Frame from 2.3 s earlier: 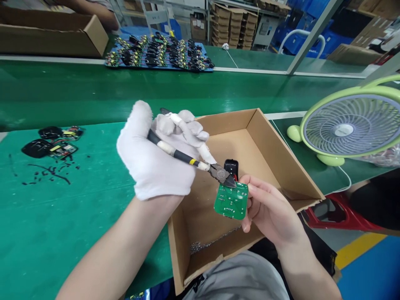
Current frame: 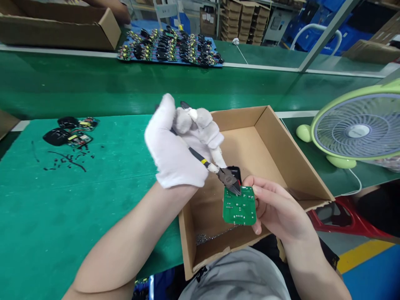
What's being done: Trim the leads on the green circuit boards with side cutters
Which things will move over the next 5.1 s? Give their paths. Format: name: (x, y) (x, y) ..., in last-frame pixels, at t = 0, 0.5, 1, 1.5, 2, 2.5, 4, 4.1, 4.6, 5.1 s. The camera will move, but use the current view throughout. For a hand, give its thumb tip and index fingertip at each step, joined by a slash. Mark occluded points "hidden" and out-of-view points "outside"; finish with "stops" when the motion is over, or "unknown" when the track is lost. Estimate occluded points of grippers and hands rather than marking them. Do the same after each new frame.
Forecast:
side cutters with taped handles: (211, 158) (207, 148) (207, 154) (204, 156) (201, 149) (205, 152) (208, 155) (207, 155) (208, 155) (203, 156)
green circuit board with black plug: (239, 204) (243, 193) (242, 196) (237, 198) (249, 186) (251, 185) (253, 185) (252, 186) (252, 185) (243, 186)
left hand: (167, 97)/(177, 133) (150, 79)/(176, 106) (153, 91)/(179, 124) (153, 92)/(164, 135) (143, 86)/(160, 117) (142, 85)/(177, 114) (138, 87)/(177, 132) (140, 88)/(175, 131) (148, 91)/(171, 135) (146, 91)/(165, 137)
right hand: (250, 188)/(246, 197) (257, 180)/(252, 188) (257, 182)/(250, 190) (252, 185)/(248, 194) (263, 176)/(254, 182) (265, 176)/(258, 180) (269, 178)/(264, 181) (269, 178)/(264, 181) (268, 176)/(263, 178) (257, 179)/(255, 183)

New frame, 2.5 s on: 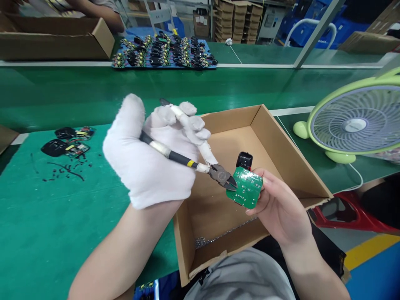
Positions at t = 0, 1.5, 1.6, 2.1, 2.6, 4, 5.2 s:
green circuit board with black plug: (244, 187) (245, 188) (245, 188) (245, 187) (236, 188) hidden hidden
left hand: (126, 94)/(161, 121) (121, 97)/(162, 139) (124, 97)/(161, 138) (133, 99)/(159, 142) (131, 99)/(152, 144) unknown
right hand: (258, 177)/(252, 181) (261, 179)/(257, 183) (261, 179)/(257, 182) (261, 177)/(256, 180) (250, 181)/(248, 185) unknown

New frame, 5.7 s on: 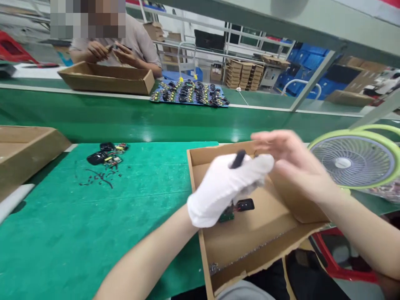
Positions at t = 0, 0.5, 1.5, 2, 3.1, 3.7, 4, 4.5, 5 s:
side cutters with taped handles: (238, 163) (203, 165) (218, 167) (219, 175) (215, 178) (212, 179) (207, 177) (213, 179) (215, 179)
green circuit board with black plug: (227, 213) (222, 212) (265, 209) (252, 217) (258, 220) (266, 214) (261, 218) (259, 215) (255, 215)
left hand: (280, 148)/(256, 183) (201, 106)/(203, 147) (209, 107)/(237, 135) (200, 126)/(229, 146) (197, 131)/(223, 152) (192, 132)/(208, 152) (174, 133)/(195, 151) (185, 136)/(203, 154) (187, 137)/(199, 160)
right hand: (269, 171)/(258, 149) (230, 219)/(222, 209) (258, 222)/(262, 193) (250, 231)/(254, 202) (270, 219)/(257, 216) (275, 222)/(268, 214) (261, 237)/(264, 218) (255, 235)/(280, 220) (252, 233)/(275, 223)

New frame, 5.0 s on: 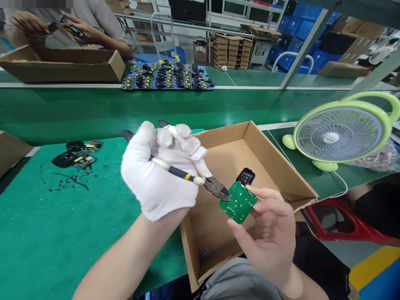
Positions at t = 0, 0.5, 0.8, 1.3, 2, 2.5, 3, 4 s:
left hand: (148, 122)/(163, 149) (151, 123)/(169, 127) (157, 121)/(169, 129) (145, 118)/(167, 117) (141, 118)/(164, 117) (148, 120)/(166, 121) (145, 120)/(166, 123) (155, 119)/(171, 126)
right hand: (235, 220)/(254, 209) (233, 219)/(250, 210) (234, 219)/(250, 211) (234, 218)/(251, 211) (235, 220)/(251, 211) (237, 219)/(254, 211) (235, 220)/(251, 209) (232, 218)/(246, 205)

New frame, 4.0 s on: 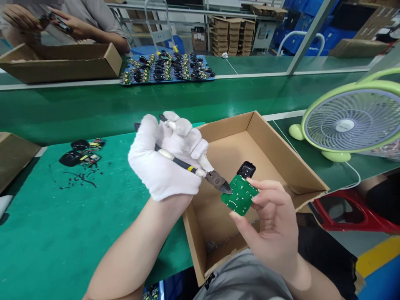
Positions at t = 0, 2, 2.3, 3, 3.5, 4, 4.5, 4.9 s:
side cutters with taped handles: (193, 163) (184, 120) (130, 148) (176, 167) (238, 157) (223, 178) (199, 165) (189, 162)
green circuit board with black plug: (239, 195) hidden (200, 177) (241, 191) (254, 186) (257, 167) (254, 191) (245, 198)
left hand: (151, 112)/(167, 118) (207, 106)/(210, 115) (67, 60)/(89, 77) (163, 98)/(167, 102) (264, 168)/(243, 176) (264, 154)/(248, 158) (171, 114)/(183, 117) (146, 108)/(158, 138)
right hand: (237, 213)/(251, 200) (241, 178)/(245, 110) (217, 177)/(201, 169) (247, 206)/(234, 183) (259, 199)/(254, 170) (249, 182)/(272, 155) (253, 206)/(274, 172) (245, 214)/(259, 183)

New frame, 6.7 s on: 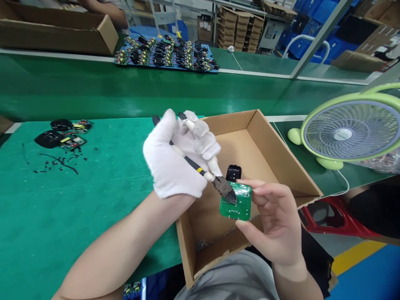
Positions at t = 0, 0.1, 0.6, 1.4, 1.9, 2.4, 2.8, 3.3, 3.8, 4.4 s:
side cutters with taped handles: (203, 165) (203, 165) (204, 164) (209, 162) (208, 167) (206, 167) (204, 161) (204, 162) (210, 169) (213, 175)
green circuit board with black plug: (236, 201) (235, 201) (233, 199) (233, 200) (230, 204) (227, 205) (234, 198) (237, 196) (232, 214) (230, 212)
left hand: (184, 100)/(192, 124) (182, 101)/(191, 125) (172, 107)/(184, 120) (170, 105)/(196, 134) (175, 113)/(181, 147) (177, 111)/(182, 146) (164, 100)/(177, 137) (158, 103)/(185, 138) (183, 97)/(194, 140) (196, 110)/(200, 145)
right hand: (236, 221)/(256, 196) (236, 221)/(255, 196) (233, 216)/(251, 191) (234, 218)/(251, 193) (231, 226)/(248, 197) (230, 227)/(242, 198) (235, 215)/(250, 192) (235, 214)/(256, 192) (234, 232)/(246, 200) (236, 231)/(245, 202)

